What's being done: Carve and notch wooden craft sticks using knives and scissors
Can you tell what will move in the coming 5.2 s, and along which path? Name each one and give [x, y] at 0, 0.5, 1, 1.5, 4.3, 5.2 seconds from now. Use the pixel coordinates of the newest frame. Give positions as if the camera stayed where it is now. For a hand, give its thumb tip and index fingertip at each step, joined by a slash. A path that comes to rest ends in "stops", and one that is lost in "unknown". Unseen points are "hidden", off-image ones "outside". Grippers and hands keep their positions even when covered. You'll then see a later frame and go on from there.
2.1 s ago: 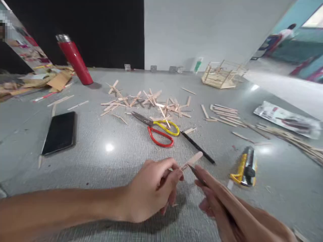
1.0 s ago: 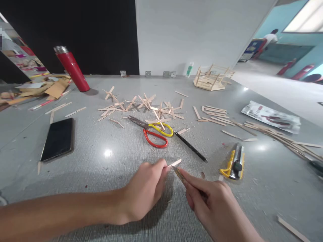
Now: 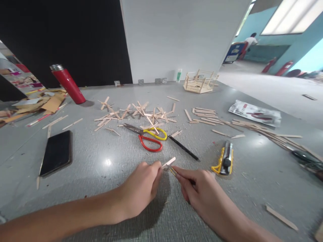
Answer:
notched wooden craft stick: [169, 163] [168, 163] [168, 160] [170, 160] [182, 163] [183, 161]
slim brass-colored craft knife: [183, 177] [180, 177] [181, 180] [181, 179] [196, 185] [189, 173]
left hand: [161, 170]/[158, 183] [161, 170]/[159, 183] [161, 168]/[157, 183] [164, 166]/[159, 184] [170, 172]/[164, 193] [175, 165]/[174, 184]
right hand: [176, 173]/[176, 191] [174, 173]/[170, 187] [173, 170]/[167, 182] [175, 167]/[165, 175] [183, 182]/[182, 194] [206, 179]/[183, 166]

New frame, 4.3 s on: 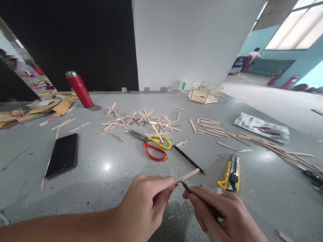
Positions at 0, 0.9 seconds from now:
slim brass-colored craft knife: [201, 200] [195, 187]
left hand: [175, 185]/[168, 206] [181, 177]/[179, 198]
right hand: [188, 196]/[187, 209] [213, 195]/[189, 179]

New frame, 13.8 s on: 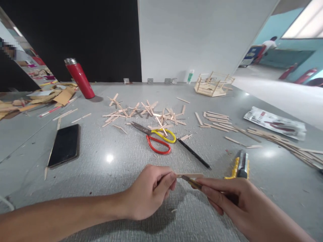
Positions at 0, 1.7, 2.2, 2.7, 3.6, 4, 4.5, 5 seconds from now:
notched wooden craft stick: [189, 176] [188, 176] [183, 183] [186, 185] [189, 180] [187, 182] [185, 181] [187, 176]
slim brass-colored craft knife: [207, 188] [212, 176] [212, 183] [212, 190] [214, 178] [211, 180] stops
left hand: [179, 173]/[170, 193] [181, 173]/[174, 194] [188, 186]/[176, 191] [179, 187]/[185, 197] [182, 180]/[183, 183] [183, 177]/[181, 184] [184, 172]/[178, 179] [180, 170]/[179, 188]
right hand: [199, 187]/[195, 201] [193, 177]/[194, 176] unknown

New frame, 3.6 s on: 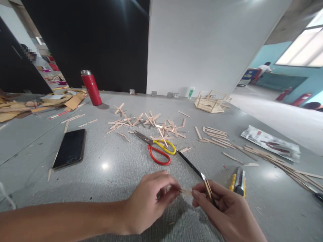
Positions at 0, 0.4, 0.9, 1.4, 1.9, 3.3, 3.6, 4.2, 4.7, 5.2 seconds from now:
notched wooden craft stick: [186, 192] [184, 193] [182, 192] [184, 188] [184, 187] [179, 167] stops
slim brass-colored craft knife: [209, 191] [206, 193] [205, 193] [206, 193] [202, 191] [198, 197] [212, 184] [197, 191] [190, 189] [195, 191]
left hand: [179, 192]/[180, 195] [181, 189]/[179, 195] [182, 183]/[176, 190] [178, 181]/[177, 200] [182, 184]/[180, 201] [179, 177]/[176, 197] [177, 175]/[172, 193] [175, 175]/[175, 193] stops
right hand: [190, 188]/[192, 197] [189, 190]/[190, 200] [187, 191]/[188, 202] [192, 186]/[193, 183] [190, 189]/[187, 187] [188, 197]/[179, 184] [205, 176]/[200, 164] [196, 190]/[184, 172] [188, 188]/[179, 177] [190, 190]/[179, 178]

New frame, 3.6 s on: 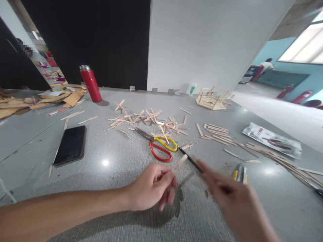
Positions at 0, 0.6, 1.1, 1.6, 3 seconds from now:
notched wooden craft stick: [180, 163] [181, 162] [182, 162] [181, 163] [191, 175]
slim brass-colored craft knife: [215, 182] [199, 188] [192, 186] [197, 188] [187, 190]
left hand: [179, 172]/[174, 190] [178, 173]/[177, 190] [178, 173]/[176, 190] [178, 173]/[177, 191] [194, 188]/[196, 208]
right hand: [207, 173]/[202, 161] [198, 188]/[186, 170] [190, 186]/[180, 174] [192, 187]/[181, 175] [190, 190]/[185, 188]

